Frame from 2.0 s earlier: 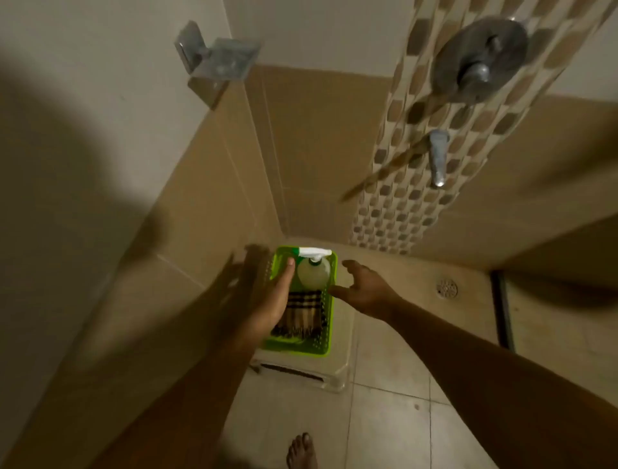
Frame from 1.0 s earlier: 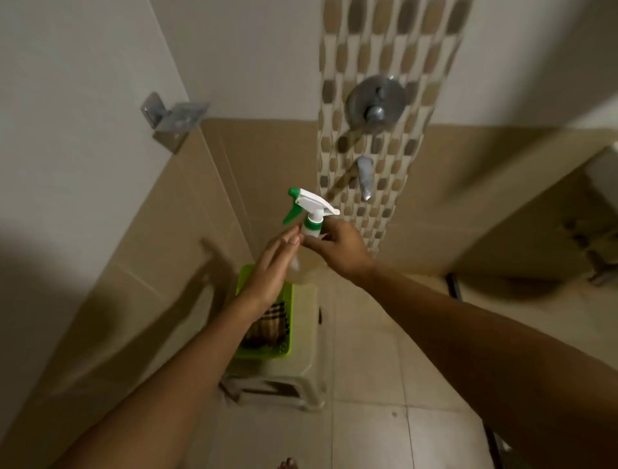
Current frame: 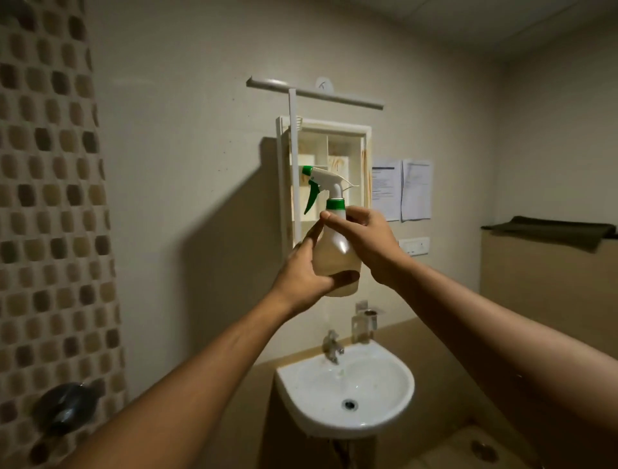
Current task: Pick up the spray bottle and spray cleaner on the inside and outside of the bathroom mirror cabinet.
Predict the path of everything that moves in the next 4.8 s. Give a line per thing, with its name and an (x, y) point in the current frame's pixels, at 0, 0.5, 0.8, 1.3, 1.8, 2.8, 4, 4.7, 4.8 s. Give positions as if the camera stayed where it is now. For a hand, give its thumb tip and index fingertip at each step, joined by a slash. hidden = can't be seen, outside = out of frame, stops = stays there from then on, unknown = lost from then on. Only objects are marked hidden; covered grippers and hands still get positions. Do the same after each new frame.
white spray bottle with green trigger: (335, 237) (385, 177) (375, 176) (350, 183) (336, 191) (336, 265) (339, 193) (348, 186) (359, 188)
white mirror cabinet door: (295, 184) (295, 184) (295, 184) (304, 197) (297, 197) (286, 189) (251, 204) (244, 203) (242, 199)
left hand: (358, 278)/(326, 216) (392, 204)/(364, 158) (383, 191)/(360, 146) (352, 133)/(327, 116) (348, 142)/(318, 137) (346, 167)/(302, 161) (318, 200)/(309, 173) (310, 209)/(298, 181) (312, 210)/(297, 182)
right hand: (323, 212)/(325, 221) (374, 148)/(366, 147) (368, 145)/(363, 149) (353, 139)/(340, 154) (334, 145)/(325, 162) (319, 238)/(316, 248) (332, 156)/(326, 169) (345, 150)/(345, 160) (354, 153)/(354, 163)

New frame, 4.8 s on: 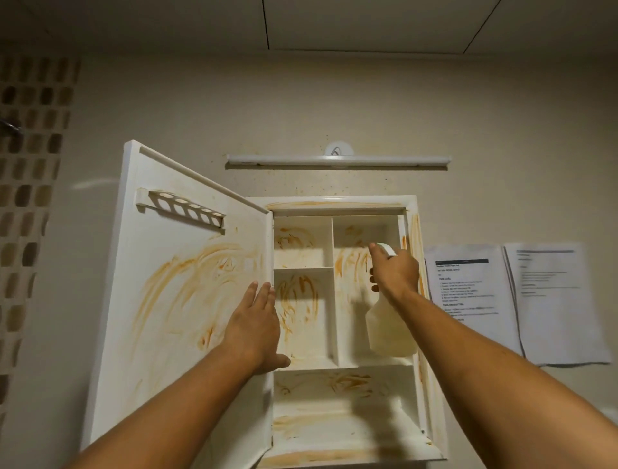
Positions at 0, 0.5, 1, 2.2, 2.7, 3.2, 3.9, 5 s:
white spray bottle with green trigger: (391, 308) (391, 340) (332, 382) (384, 442) outside outside outside outside
white mirror cabinet door: (191, 324) (193, 322) (194, 331) (192, 311) (187, 310) (185, 317) (187, 325) (149, 359)
left hand: (289, 355)/(271, 298) (286, 356)/(269, 295) (281, 372)/(265, 305) (289, 414)/(267, 343) (287, 431)/(269, 357) (289, 443)/(275, 368) (286, 448)/(282, 383) outside
right hand: (375, 242)/(378, 259) (361, 273)/(361, 289) (301, 311)/(304, 334) (349, 366)/(350, 391) (316, 410)/(317, 435) (396, 410)/(394, 436) (407, 454)/outside (247, 440)/(244, 457)

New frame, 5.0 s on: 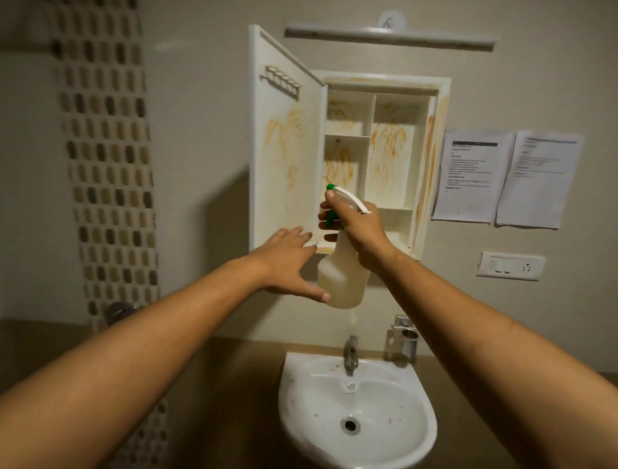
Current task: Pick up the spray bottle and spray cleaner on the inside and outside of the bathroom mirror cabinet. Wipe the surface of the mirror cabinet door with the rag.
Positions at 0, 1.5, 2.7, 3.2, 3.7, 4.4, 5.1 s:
white spray bottle with green trigger: (345, 253) outside outside outside outside hidden hidden
tan and black plaid rag: hidden outside outside outside outside outside (166, 217)
left hand: (330, 295)/(320, 244) outside outside outside outside outside (172, 182)/(181, 180)
right hand: (330, 194)/(325, 206) outside outside outside outside outside (178, 205)/(189, 195)

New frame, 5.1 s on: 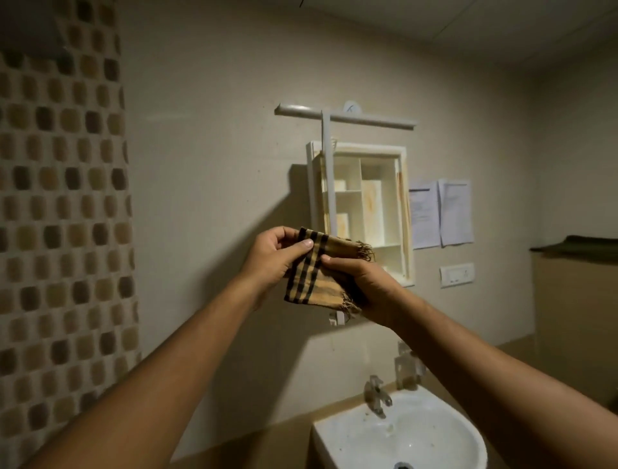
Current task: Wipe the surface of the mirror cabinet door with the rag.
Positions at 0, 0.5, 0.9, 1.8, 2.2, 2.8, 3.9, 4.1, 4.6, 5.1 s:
tan and black plaid rag: (326, 272) (371, 186) (358, 167) (365, 132) (361, 129) (353, 152) (348, 142) (350, 132) (346, 145) (347, 179)
white mirror cabinet door: (330, 208) (340, 223) (351, 208) (386, 198) (383, 199) (373, 199) (371, 199) (383, 196) (363, 201) (359, 205)
left hand: (312, 239)/(311, 237) (337, 137)/(331, 127) (328, 117)/(323, 102) (372, 92)/(358, 101) (378, 94)/(348, 100) (379, 97)/(329, 95) (374, 96)/(335, 102) (377, 97)/(366, 113) (366, 146)/(331, 113) (361, 157)/(334, 114)
right hand: (326, 259)/(318, 250) (367, 182)/(368, 176) (350, 166)/(347, 165) (342, 137)/(335, 137) (341, 137)/(334, 138) (341, 158)/(332, 150) (337, 149)/(331, 141) (329, 141)/(325, 129) (329, 159)/(328, 142) (332, 194)/(330, 170)

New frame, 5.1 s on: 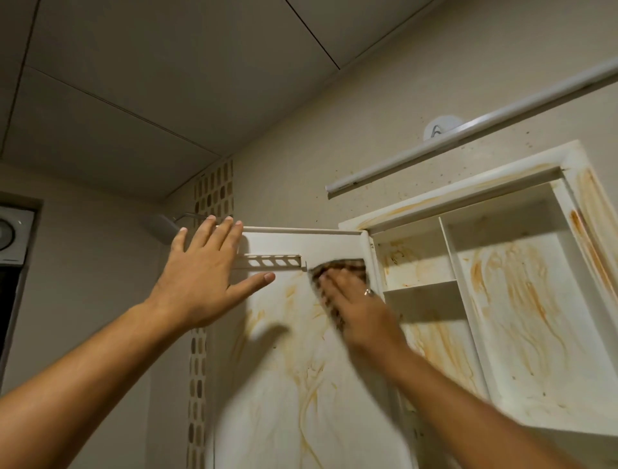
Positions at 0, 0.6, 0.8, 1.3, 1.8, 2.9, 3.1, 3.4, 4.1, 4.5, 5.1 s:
tan and black plaid rag: (337, 286) (295, 297) (300, 289) (283, 284) (256, 418) (329, 441) (342, 330) (359, 388) (299, 440) outside outside
white mirror cabinet door: (301, 353) (303, 362) (307, 363) (299, 366) (281, 379) (312, 381) (312, 379) (309, 375) (312, 367) (312, 362) (312, 360)
left hand: (269, 269)/(239, 216) (250, 283)/(232, 224) (243, 287)/(228, 229) (215, 299)/(213, 239) (191, 324)/(205, 253) (271, 365)/(268, 299) (285, 365)/(279, 298) (277, 363)/(279, 299) (221, 398)/(231, 325) (201, 391)/(221, 325) (212, 418)/(224, 337)
right hand: (345, 309)/(329, 272) (284, 321)/(281, 275) (301, 305)/(291, 273) (272, 307)/(269, 273) (236, 466)/(225, 405) outside/(313, 413) (336, 345)/(336, 300) (333, 421)/(353, 368) (310, 452)/(288, 401) outside outside/(288, 462)

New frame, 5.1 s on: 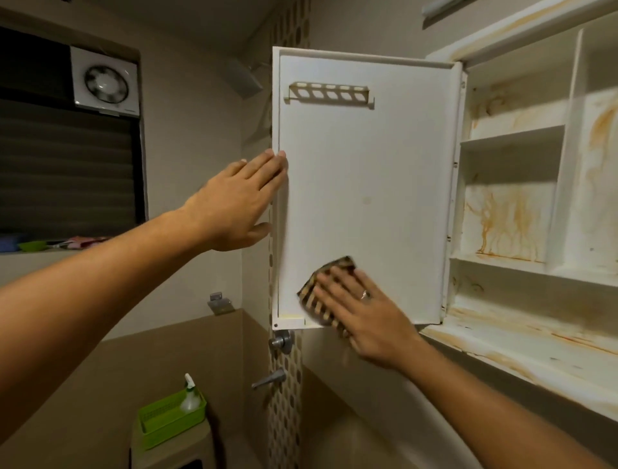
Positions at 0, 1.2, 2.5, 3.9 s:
tan and black plaid rag: (327, 291) (358, 313) (348, 336) (326, 314)
left hand: (276, 221)/(285, 160) (298, 240)/(299, 171) (296, 242)/(295, 172) (288, 241)/(296, 174)
right hand: (346, 308)/(333, 266) (341, 338)/(343, 319) (359, 356)/(355, 335) (333, 342)/(319, 320)

